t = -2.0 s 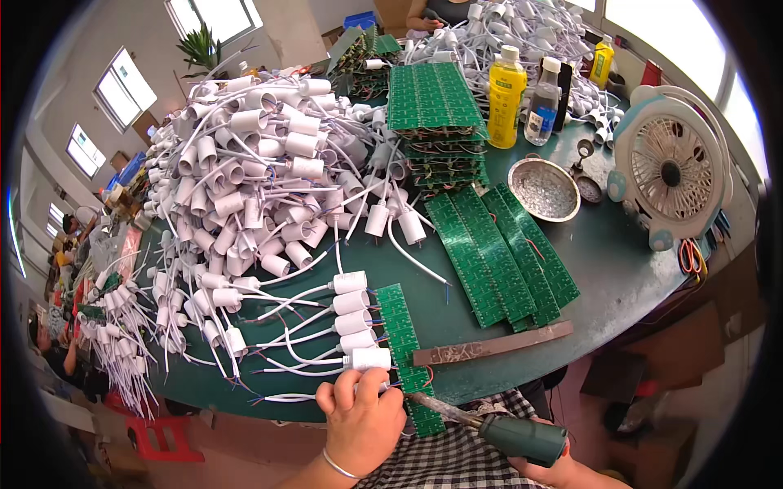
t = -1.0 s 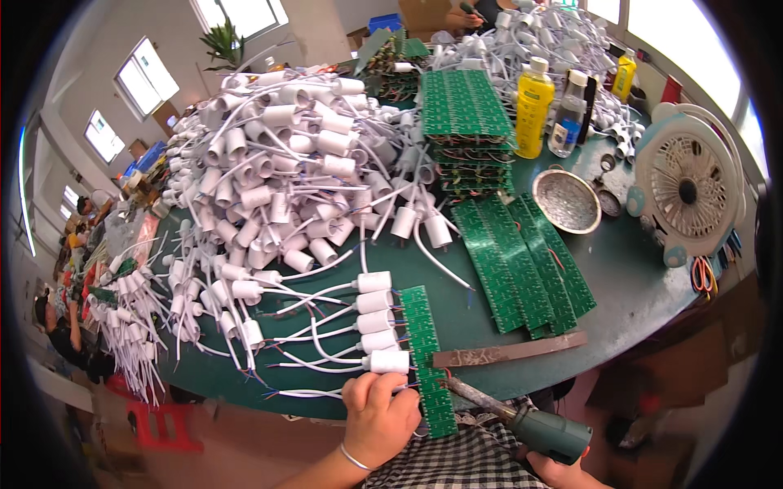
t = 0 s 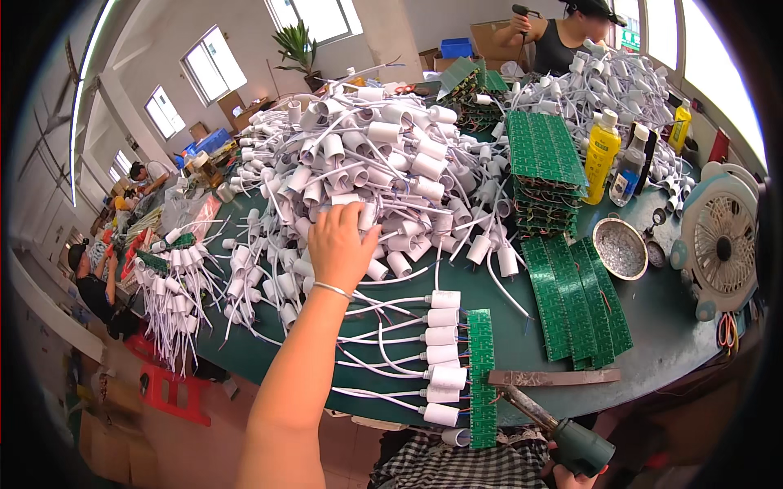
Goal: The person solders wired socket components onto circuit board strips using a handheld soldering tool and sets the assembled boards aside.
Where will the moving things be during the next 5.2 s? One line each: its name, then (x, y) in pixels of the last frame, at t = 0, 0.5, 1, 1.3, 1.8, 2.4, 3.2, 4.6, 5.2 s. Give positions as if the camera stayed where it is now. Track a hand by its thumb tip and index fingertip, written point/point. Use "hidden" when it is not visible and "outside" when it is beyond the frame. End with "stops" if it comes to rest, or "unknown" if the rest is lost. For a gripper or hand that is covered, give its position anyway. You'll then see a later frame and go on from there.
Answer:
green soldering gun: (579, 445) (574, 449) (564, 459) (565, 463) (565, 477) (556, 478) (564, 478) (557, 480) (583, 468)
white wired socket: (365, 216) (257, 234) (439, 443) (441, 436) (439, 418) (441, 410) hidden (440, 416) (440, 416)
left hand: (370, 230)/(359, 209) (241, 244)/(241, 227) (453, 451)/(459, 440) (456, 441)/(455, 434) (451, 432)/(452, 428) (447, 430)/(451, 427) unknown
right hand: (550, 467)/(557, 453) (545, 471)/(556, 454) (546, 480)/(549, 454) (546, 482)/(552, 455) outside/(547, 474) outside/(543, 476) outside/(547, 473) outside/(552, 465) (559, 487)/(566, 459)

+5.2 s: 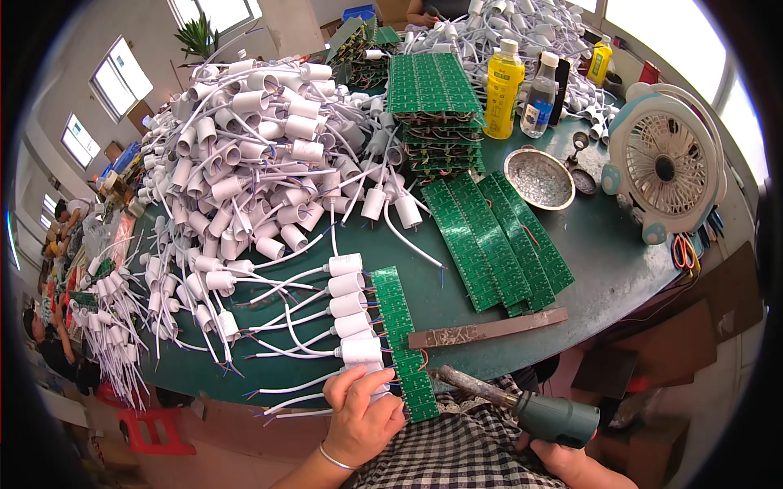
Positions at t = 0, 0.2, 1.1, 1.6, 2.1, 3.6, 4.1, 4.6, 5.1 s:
green soldering gun: (554, 418) (559, 412) (631, 301) (626, 296) (640, 298) (640, 293) (639, 297) (633, 267) (637, 283)
green circuit board strip: (404, 344) (404, 344) (404, 344) (399, 339) (401, 332) (55, 356) (94, 284) stops
left hand: (391, 407)/(393, 405) (391, 407)/(393, 405) (390, 402)/(390, 369) (410, 387)/(409, 356) (452, 384)/(445, 334) unknown
right hand: (533, 443)/(532, 411) (536, 440)/(534, 406) (619, 330)/(606, 286) (613, 329)/(606, 286) (627, 328)/(623, 288) (622, 317)/(614, 287) (592, 295)/(589, 261) (625, 294)/(606, 272) (628, 309)/(619, 282)

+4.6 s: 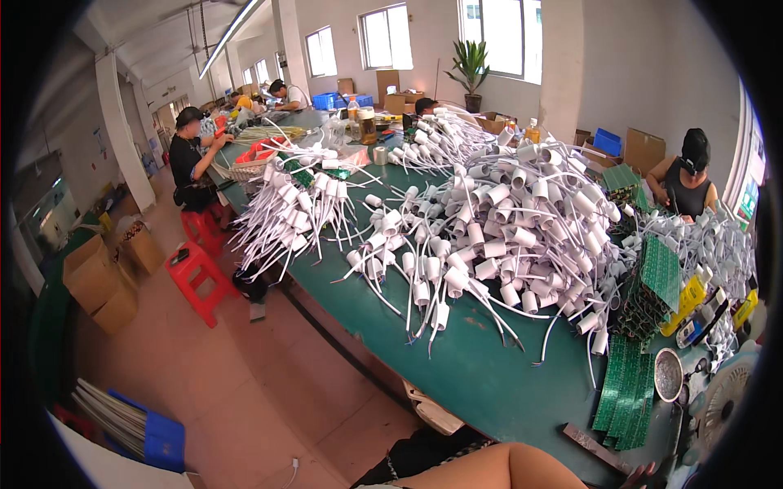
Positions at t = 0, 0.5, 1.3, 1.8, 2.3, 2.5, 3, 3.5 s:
green soldering gun: (668, 465) (660, 480) (656, 487) (646, 479) (653, 476) (651, 472) stops
right hand: (652, 477)/(651, 462) outside/(650, 475) outside/(652, 479) (625, 483)/(641, 468) (632, 481)/(650, 464) stops

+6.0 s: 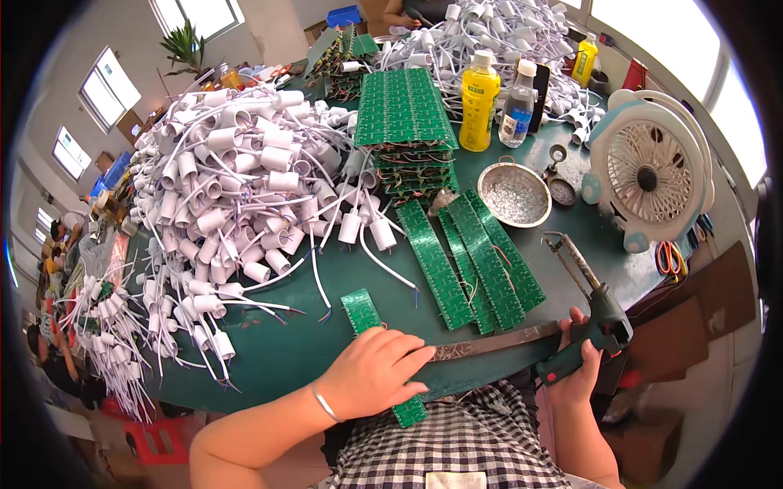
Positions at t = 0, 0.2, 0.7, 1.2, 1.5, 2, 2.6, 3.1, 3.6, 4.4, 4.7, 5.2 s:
green soldering gun: (608, 318) (604, 314) (602, 307) (595, 305) (600, 307) stops
flat rusty metal file: (492, 344) (493, 340) (468, 346) stops
bunch of white wired sockets: (214, 297) (214, 297) (214, 297) (220, 301) (211, 273) (320, 273) stops
bunch of white wired sockets: hidden hidden hidden hidden hidden (216, 345) (216, 345) (227, 341) (166, 293) (345, 301) hidden hidden
bunch of white wired sockets: hidden hidden hidden hidden hidden hidden hidden hidden hidden (203, 339) (199, 337) (165, 282)
left hand: (409, 388)/(429, 358) (424, 366)/(439, 345) (362, 371)/(368, 347) (264, 304)/(267, 285) (203, 262)/(199, 255) (262, 312)/(270, 295) (203, 332)/(209, 324) (238, 372)/(250, 366) (117, 283)/(115, 274) (227, 386)/(240, 374) (195, 355)/(193, 351) (99, 197)/(108, 191)
right hand: (587, 342)/(589, 313) (586, 339)/(585, 312) (586, 335)/(584, 307) (581, 332)/(583, 305) (584, 334)/(586, 307) (592, 328)/(583, 302) stops

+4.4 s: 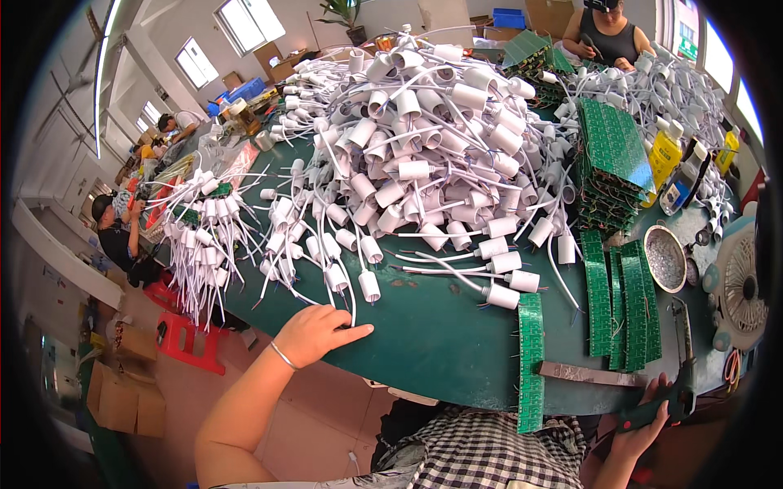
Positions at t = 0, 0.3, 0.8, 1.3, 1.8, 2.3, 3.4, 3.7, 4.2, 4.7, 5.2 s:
white wired socket: hidden (491, 320) (491, 320) (491, 320) (491, 320) (491, 320) (491, 320) (488, 336) (493, 287) hidden hidden
bunch of white wired sockets: (336, 278) (337, 275) (367, 209) (480, 243) (480, 243) (480, 243) hidden hidden hidden hidden hidden
left hand: (339, 333)/(363, 327) (329, 292)/(330, 287) (328, 82)/(339, 83) (331, 242)/(334, 225) (340, 274)/(345, 260) (353, 290)/(368, 278) (453, 329)/(484, 313) (461, 339)/(485, 327) (488, 311)/(513, 267) (503, 297)/(519, 251) (332, 251)/(345, 238)

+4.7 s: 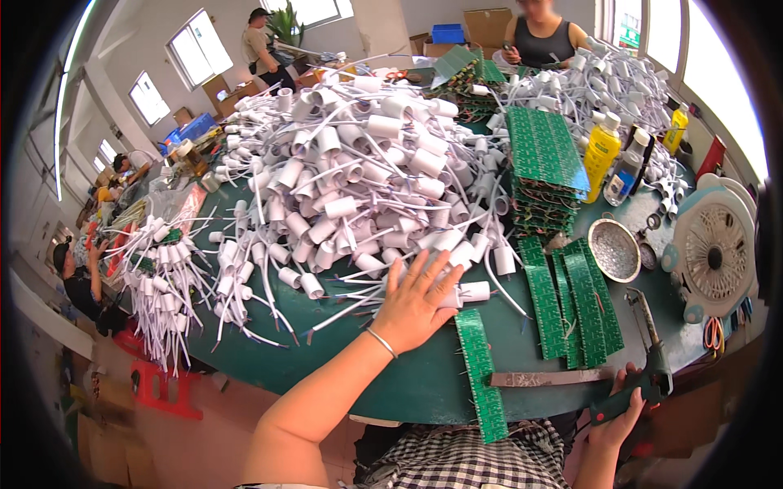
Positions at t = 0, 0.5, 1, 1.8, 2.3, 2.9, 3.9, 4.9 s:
green soldering gun: (656, 370) (657, 372) (657, 373) (656, 372) (657, 367) (660, 378) (533, 411) outside
white wired socket: hidden hidden (272, 257) (272, 257) (275, 261) (426, 400) (482, 449) (457, 439)
left hand: (450, 312)/(458, 267) (281, 286)/(291, 272) (300, 303)/(319, 279) (478, 297)/(481, 237) (278, 267)/(282, 249) (438, 401)/(441, 393) (487, 451)/(492, 443) (466, 440)/(466, 437)
right hand: (639, 393)/(641, 369) (642, 389)/(642, 367) (645, 388)/(644, 366) (643, 385)/(642, 364) (644, 386)/(641, 363) (644, 395)/(645, 372) (499, 446)/(505, 431) outside/(563, 461)

